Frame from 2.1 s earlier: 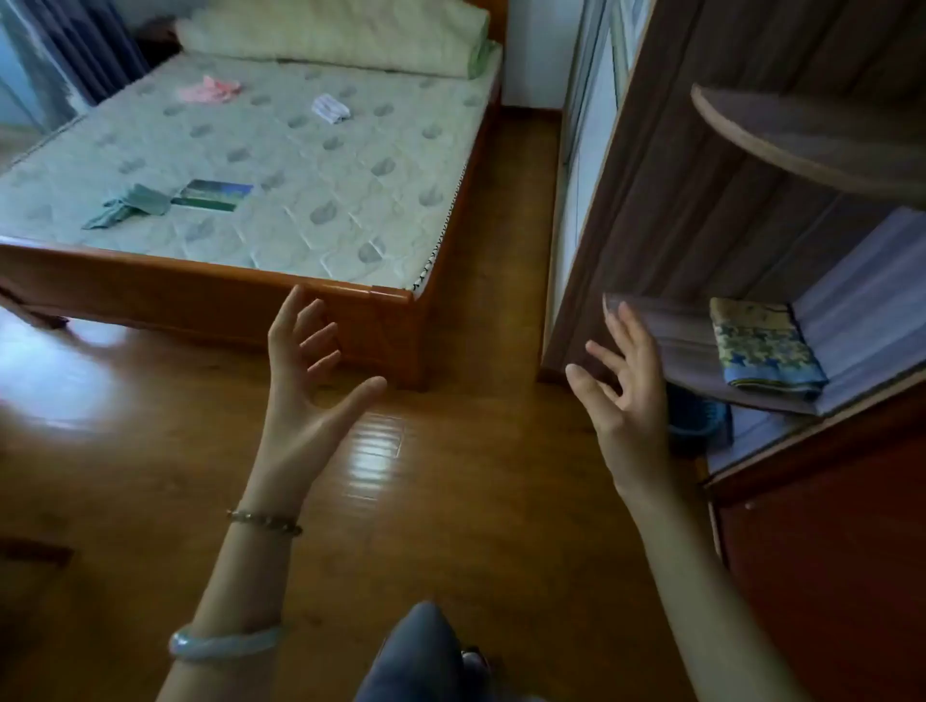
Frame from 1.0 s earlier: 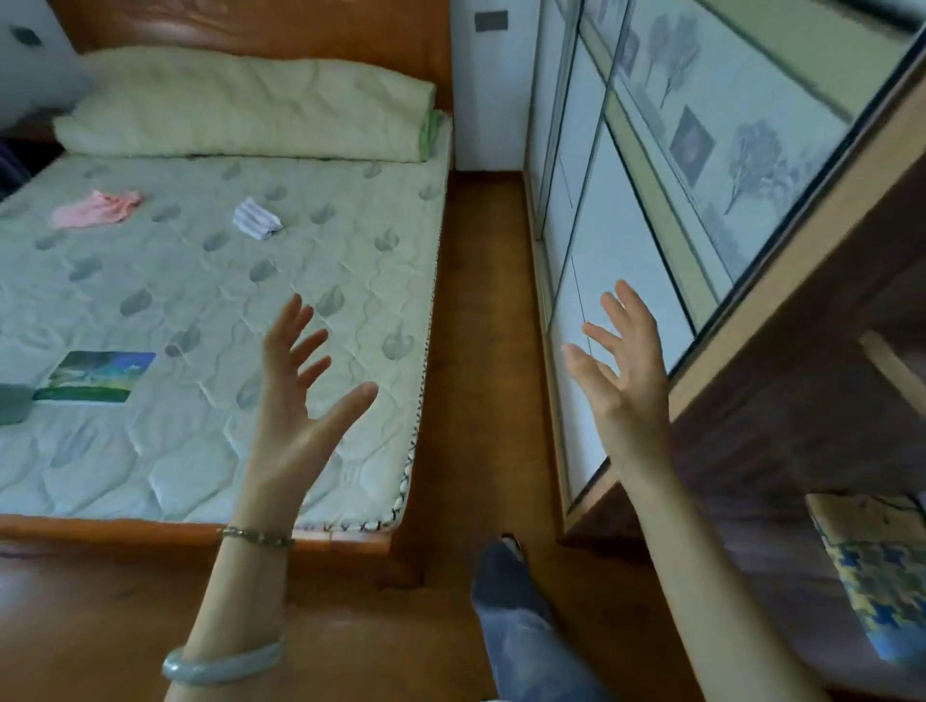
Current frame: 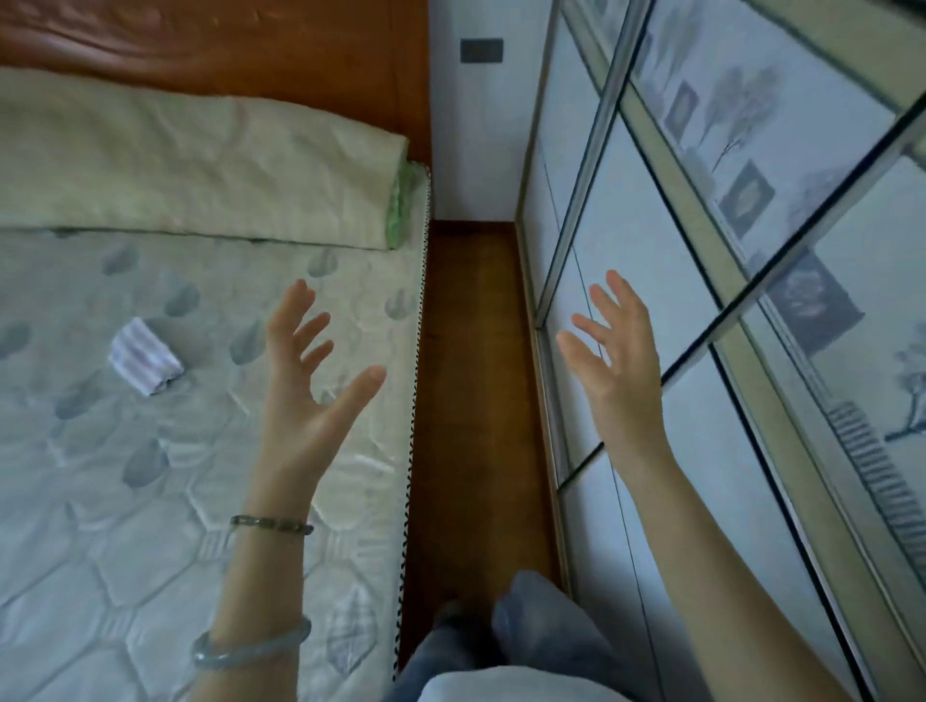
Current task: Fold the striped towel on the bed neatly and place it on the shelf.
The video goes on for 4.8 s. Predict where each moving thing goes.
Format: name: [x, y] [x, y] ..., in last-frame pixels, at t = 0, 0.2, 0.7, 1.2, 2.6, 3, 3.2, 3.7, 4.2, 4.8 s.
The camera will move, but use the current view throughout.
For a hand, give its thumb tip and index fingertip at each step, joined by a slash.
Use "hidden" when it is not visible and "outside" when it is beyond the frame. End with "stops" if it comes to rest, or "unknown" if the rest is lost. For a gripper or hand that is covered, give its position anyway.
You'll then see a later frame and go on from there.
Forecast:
pink and white striped towel: [145, 358] [145, 358] [145, 358] [145, 358] [145, 358] [145, 358] [145, 358] [145, 358] [152, 360] [130, 343]
left hand: [386, 363]/[310, 280] [398, 275]/[336, 214] [433, 143]/[380, 112] [399, 90]/[353, 71] [199, 128]/[135, 130] [132, 226]/[84, 226] [105, 279]/[70, 282] [132, 363]/[122, 373] [152, 384]/[149, 383] [146, 365]/[135, 357]
right hand: [563, 331]/[605, 268] [534, 244]/[570, 197] [517, 120]/[538, 89] [464, 71]/[477, 47] [199, 96]/[166, 72] [128, 188]/[102, 175] [122, 245]/[98, 237] [133, 318]/[118, 329] [136, 354]/[114, 367] [136, 323]/[131, 320]

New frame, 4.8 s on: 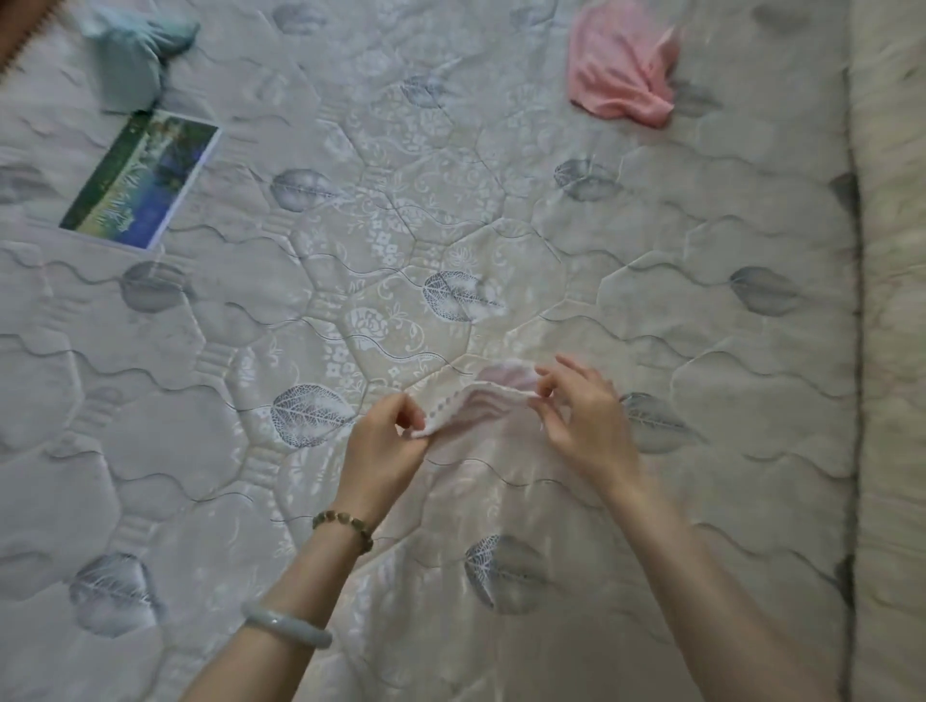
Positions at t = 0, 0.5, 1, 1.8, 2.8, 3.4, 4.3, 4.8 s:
pink and white striped towel: [482, 400] [477, 520] [460, 527] [491, 668] [482, 616] [479, 610] [479, 631] [434, 644]
left hand: [427, 433]/[420, 431] [374, 460]/[363, 462] [245, 460]/[250, 433] outside [392, 582]/[378, 560] [471, 651]/[455, 585] [477, 643]/[475, 618] [414, 644]/[410, 630]
right hand: [534, 402]/[540, 396] [518, 485]/[548, 476] [663, 453]/[649, 449] outside [568, 569]/[573, 545] [495, 624]/[497, 569] [523, 639]/[525, 607] [442, 671]/[436, 621]

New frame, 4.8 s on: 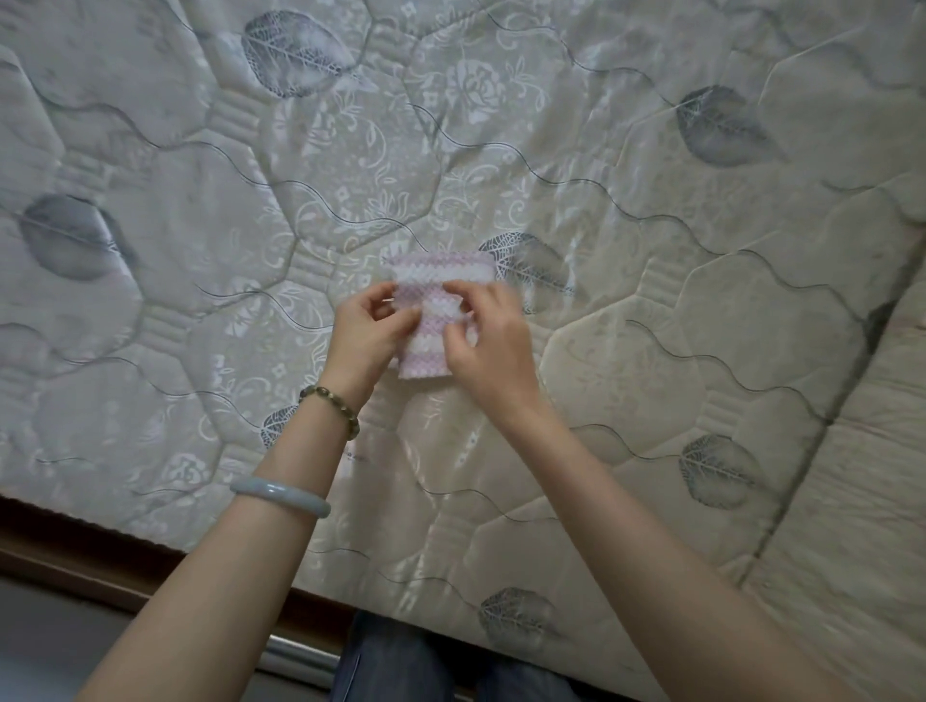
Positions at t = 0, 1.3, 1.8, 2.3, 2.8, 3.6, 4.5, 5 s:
pink and white striped towel: [441, 313] [432, 312] [429, 357] hidden hidden hidden hidden hidden
left hand: [420, 311]/[417, 294] [376, 302]/[374, 297] [394, 307]/[387, 326] unknown
right hand: [451, 323]/[446, 284] [479, 297]/[498, 290] [454, 343]/[454, 328] unknown

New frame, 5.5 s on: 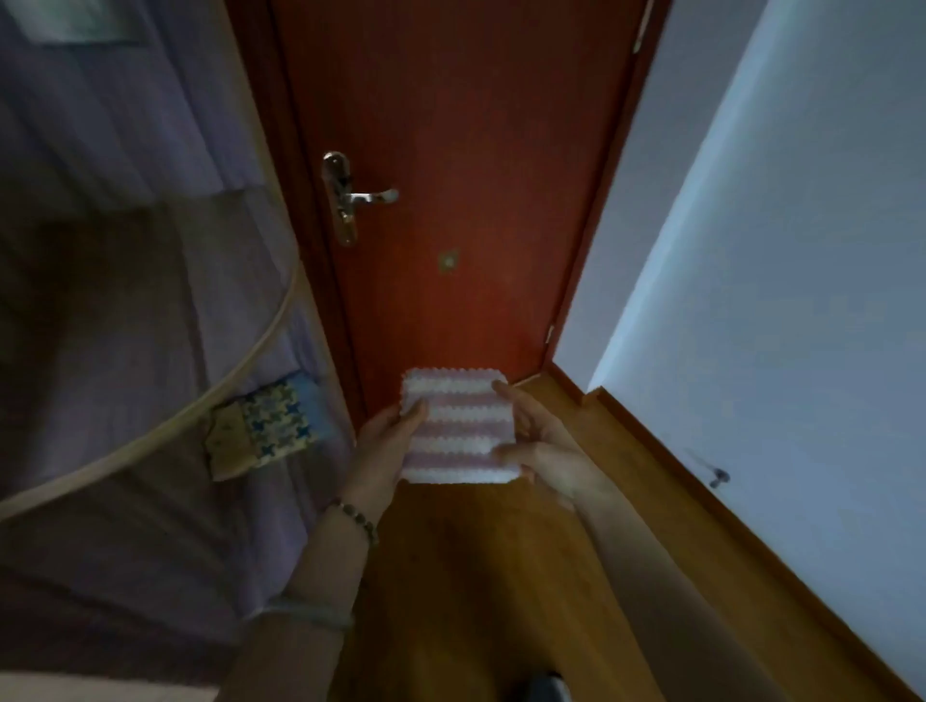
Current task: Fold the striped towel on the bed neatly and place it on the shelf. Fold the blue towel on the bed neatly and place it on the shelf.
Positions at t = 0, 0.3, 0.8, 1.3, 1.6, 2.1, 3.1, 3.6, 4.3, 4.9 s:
pink and white striped towel: [459, 426] [473, 405] [337, 470] [285, 519] [280, 532] [283, 532] [283, 532] hidden hidden hidden
left hand: [432, 400]/[438, 397] [422, 411]/[424, 406] [296, 502]/[306, 508] [265, 557]/[272, 559] [258, 567]/[250, 575] [285, 540]/[262, 543] outside unknown
right hand: [494, 463]/[488, 392] [496, 429]/[466, 375] [366, 477]/[320, 448] [313, 507]/[275, 497] [300, 519]/[265, 513] [292, 532]/[275, 523] outside unknown

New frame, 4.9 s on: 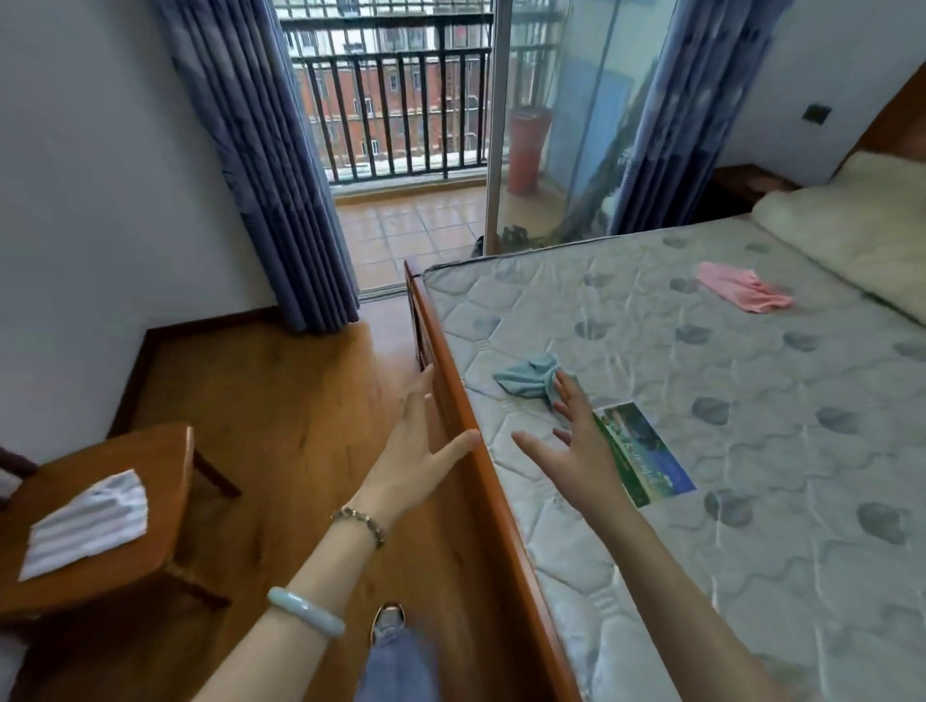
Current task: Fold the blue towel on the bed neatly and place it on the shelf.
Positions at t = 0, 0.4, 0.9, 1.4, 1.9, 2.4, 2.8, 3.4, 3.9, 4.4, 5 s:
light blue towel: [531, 379] [531, 379] [531, 379] [531, 379] [544, 388] [551, 356] [591, 294] [576, 336] [529, 388] [548, 379] [544, 393]
left hand: [480, 432]/[431, 361] [459, 312]/[448, 268] [515, 306]/[523, 275] [531, 337]/[543, 320] [529, 371]/[542, 364] [541, 325]/[545, 327] [573, 258]/[578, 261] [528, 314]/[530, 316] [475, 360]/[477, 361] [538, 339]/[542, 336] [537, 394]/[553, 388]
right hand: [510, 431]/[555, 364] [483, 322]/[528, 293] [543, 322]/[580, 310] [558, 358]/[575, 356] [541, 415]/[563, 413] [590, 387]/[593, 388] [651, 317]/[651, 315] [588, 390]/[587, 380] [523, 442]/[517, 434] [585, 411]/[592, 414] [543, 398]/[560, 397]

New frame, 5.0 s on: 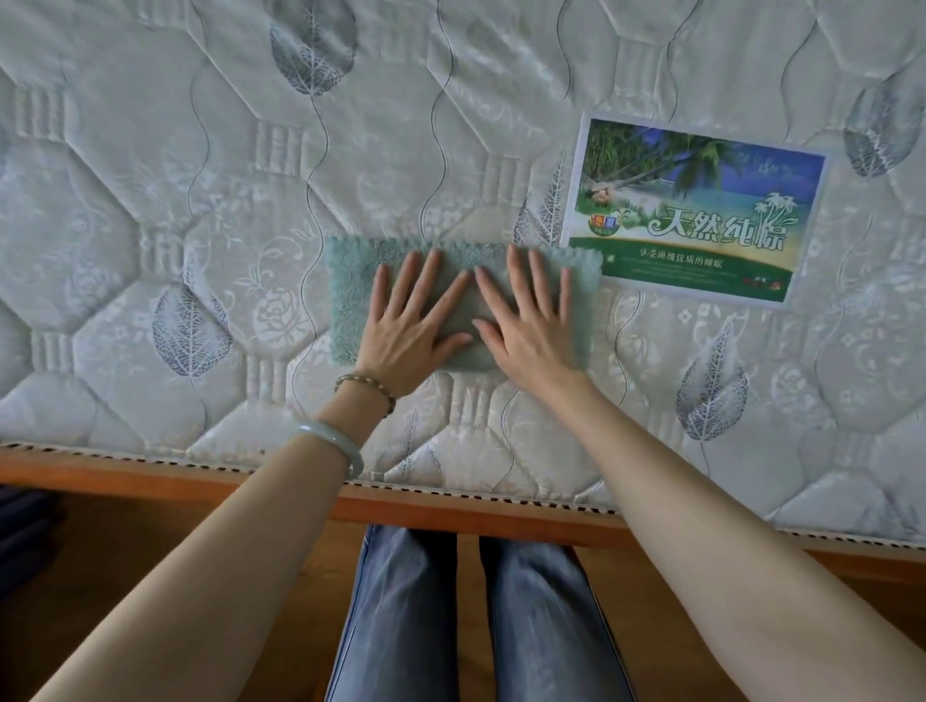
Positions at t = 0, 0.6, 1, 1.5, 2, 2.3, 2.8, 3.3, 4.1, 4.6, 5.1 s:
light blue towel: [463, 305] [463, 304] [464, 306] [404, 298] [392, 302] [392, 301] [399, 301] [406, 313] outside hidden hidden
left hand: [468, 335]/[458, 277] [501, 344]/[482, 275] [508, 326]/[486, 270] [413, 311]/[404, 301] [341, 299]/[323, 259] [384, 301]/[368, 248] [393, 315]/[378, 261] [371, 297]/[355, 319] unknown
right hand: [479, 321]/[484, 272] [527, 315]/[535, 273] [558, 328]/[576, 308] [394, 344]/[405, 289] [443, 316]/[443, 285] [400, 301]/[404, 251] [406, 311]/[405, 255] [428, 310]/[434, 319] outside unknown

